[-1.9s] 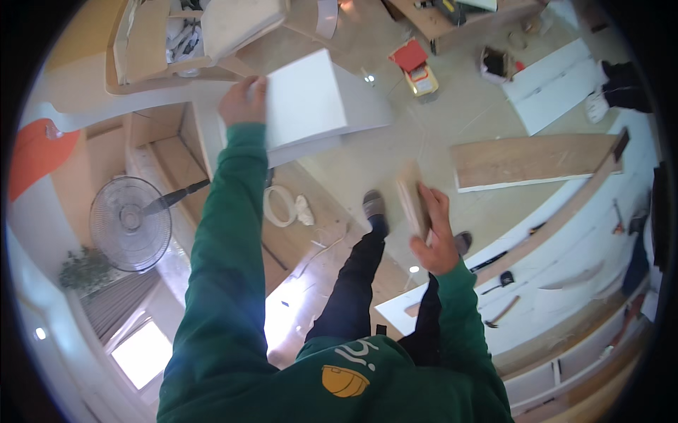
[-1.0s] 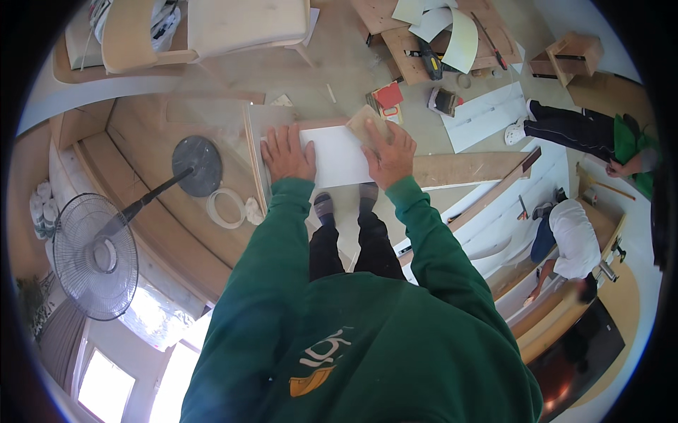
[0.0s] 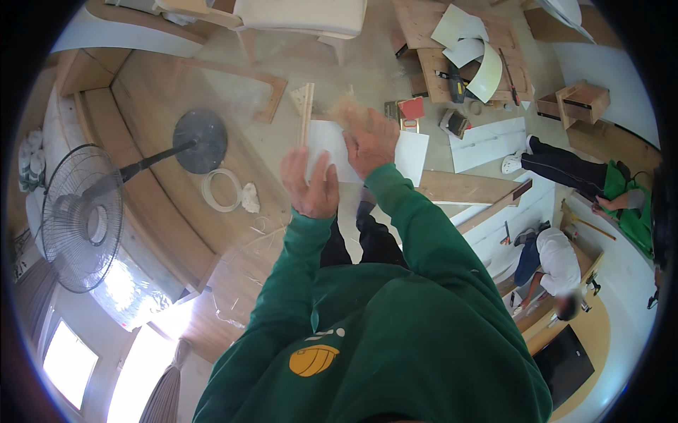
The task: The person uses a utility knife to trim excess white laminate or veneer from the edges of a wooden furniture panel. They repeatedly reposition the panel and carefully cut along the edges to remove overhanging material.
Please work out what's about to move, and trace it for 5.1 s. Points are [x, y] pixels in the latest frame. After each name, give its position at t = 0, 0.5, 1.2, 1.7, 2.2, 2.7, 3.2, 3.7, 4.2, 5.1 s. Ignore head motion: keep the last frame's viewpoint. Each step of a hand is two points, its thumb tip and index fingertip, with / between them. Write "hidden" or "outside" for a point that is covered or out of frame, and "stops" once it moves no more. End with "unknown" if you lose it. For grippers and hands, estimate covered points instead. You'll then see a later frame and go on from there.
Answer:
wooden drawer with white laminate: [344, 150] [356, 149] [343, 147] [353, 149] [337, 135] stops
small wooden block: [347, 113] [321, 168] [412, 135] [308, 139] [406, 224] [408, 240] [410, 255] [411, 269] hidden hidden
left hand: [327, 165]/[314, 148] [293, 158]/[286, 144] [301, 156]/[296, 143] [292, 155]/[290, 140] [266, 157]/[261, 140] [294, 184]/[294, 172] [306, 194]/[304, 184] [296, 206]/[291, 196] [315, 210]/[309, 199] [329, 310]/[313, 309]
right hand: [349, 137]/[350, 112] [320, 193]/[327, 168] [407, 159]/[427, 144] [325, 173]/[327, 149] [410, 265]/[435, 255] [306, 307]/[316, 309] [335, 353]/[344, 351] [426, 305]/[430, 296] [430, 236]/[440, 238] [423, 233]/[424, 234]

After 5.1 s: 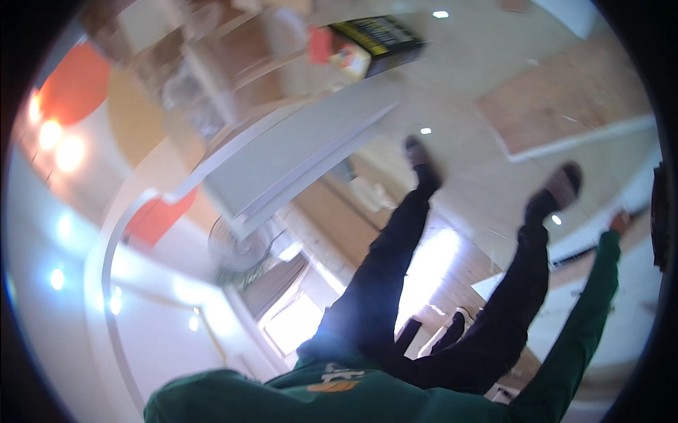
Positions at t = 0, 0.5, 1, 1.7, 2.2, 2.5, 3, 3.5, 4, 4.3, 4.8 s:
wooden drawer with white laminate: [297, 153] [297, 153] [297, 153] [289, 168] [342, 135] [348, 165] [321, 183] [336, 165] [338, 164] stops
yellow and black utility knife: hidden hidden hidden [306, 299] [203, 224] [226, 194] [227, 209] [221, 206] [220, 208] [224, 207] [225, 203]
left hand: [322, 322]/[323, 316] [282, 363]/[286, 364] [261, 266]/[261, 262] [236, 214]/[225, 211] [263, 204]/[266, 198] [265, 209]/[268, 202] [245, 223]/[241, 219] [255, 204]/[261, 210] [257, 209]/[262, 209] stops
right hand: [622, 206]/[626, 208] [628, 211]/[633, 221] [630, 206]/[631, 204] [354, 295]/[374, 272] [215, 227]/[216, 212] [247, 197]/[244, 180] [250, 211]/[250, 194] [230, 212]/[231, 204] [229, 212]/[231, 208] [234, 213]/[235, 208] [234, 208]/[235, 204]

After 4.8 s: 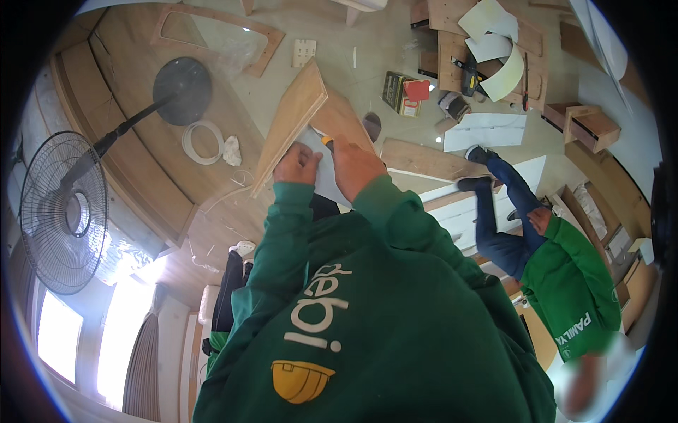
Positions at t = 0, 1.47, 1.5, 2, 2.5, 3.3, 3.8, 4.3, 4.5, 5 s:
wooden drawer with white laminate: [321, 127] [318, 128] [318, 124] [320, 131] [326, 145] [321, 150] [321, 148] stops
yellow and black utility knife: [328, 142] [336, 154] [337, 150] [342, 151] [335, 155] [333, 157] [334, 158] [334, 157] [333, 157] [328, 151]
left hand: [318, 158]/[309, 158] [317, 157]/[308, 157] [317, 156]/[307, 156] [298, 159]/[297, 140] [324, 101]/[340, 101] [318, 115]/[324, 114] [321, 118]/[326, 118] [317, 117]/[321, 117] [319, 118]/[323, 118] [314, 119]/[316, 121]
right hand: [340, 157]/[344, 152] [343, 165]/[350, 161] [343, 164]/[350, 160] [342, 161]/[351, 155] [340, 165]/[348, 161] [340, 169]/[346, 164] [340, 170]/[345, 166] [341, 170]/[346, 165] [341, 170]/[345, 164] [343, 180]/[346, 164]

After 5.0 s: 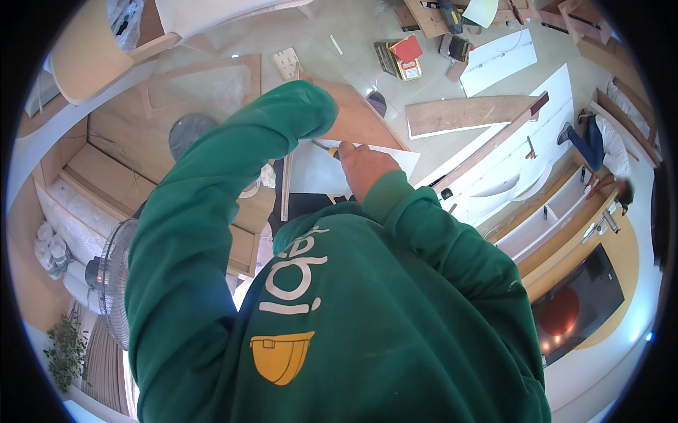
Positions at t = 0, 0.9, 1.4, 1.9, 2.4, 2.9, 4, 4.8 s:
yellow and black utility knife: [334, 152] [334, 158] [335, 161] [333, 159] [332, 154] [350, 162] [347, 155] [340, 152]
left hand: [311, 127]/[313, 127] [299, 135]/[300, 135] [307, 134]/[308, 138] [311, 135]/[316, 141] [316, 135]/[316, 139] [327, 126]/[332, 122] [340, 190]/[337, 171] [341, 185]/[339, 186]
right hand: [360, 174]/[357, 157] [355, 174]/[356, 165] [352, 178]/[357, 167] [350, 175]/[356, 167] [349, 171]/[353, 164] [369, 177]/[369, 169] [369, 169]/[369, 160] [355, 172]/[360, 159]

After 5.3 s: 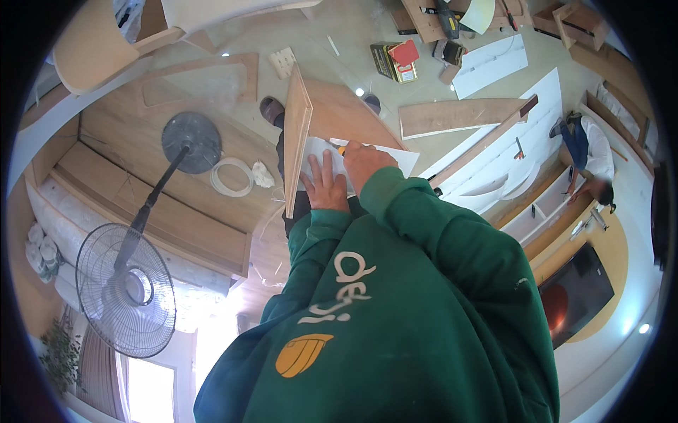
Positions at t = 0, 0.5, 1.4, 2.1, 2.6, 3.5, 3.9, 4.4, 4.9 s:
wooden drawer with white laminate: [337, 140] [339, 142] [328, 150] [329, 149] [325, 147] [323, 142] [341, 145] [348, 158] [357, 155]
yellow and black utility knife: [342, 150] [382, 104] [352, 141] [350, 143] hidden hidden [408, 141] [413, 212] [406, 215]
right hand: [356, 170]/[362, 157] [377, 122]/[383, 117] [356, 150]/[364, 142] [360, 151]/[364, 143] [359, 155]/[359, 143] [355, 145]/[360, 136] [390, 147]/[394, 137] [425, 205]/[411, 192] [403, 215]/[401, 211]

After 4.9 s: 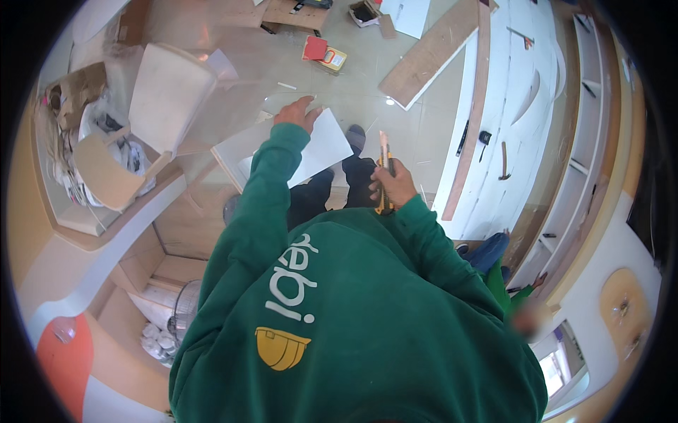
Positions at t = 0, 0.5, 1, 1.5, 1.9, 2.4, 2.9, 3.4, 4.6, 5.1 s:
wooden drawer with white laminate: [295, 150] [306, 150] [298, 146] [286, 121] [286, 119] [283, 107] [287, 116] [290, 116] [286, 120] [284, 124]
yellow and black utility knife: [385, 169] [359, 145] [353, 143] [350, 144] [360, 148] [338, 109] [356, 131] [351, 146] [347, 138] [344, 133]
left hand: [316, 115]/[310, 104] [318, 124]/[321, 116] [320, 126]/[320, 119] [316, 126]/[314, 127] [317, 131]/[313, 130] [314, 120]/[313, 112] [322, 133]/[318, 120] [325, 132]/[324, 120] stops
right hand: [377, 170]/[378, 169] [347, 154]/[357, 146] [348, 147]/[355, 143] [344, 148]/[350, 143] [351, 151]/[356, 148] [320, 119]/[328, 112] [345, 135]/[355, 132] [345, 149]/[351, 144] [344, 140]/[351, 140] [341, 136]/[350, 138]

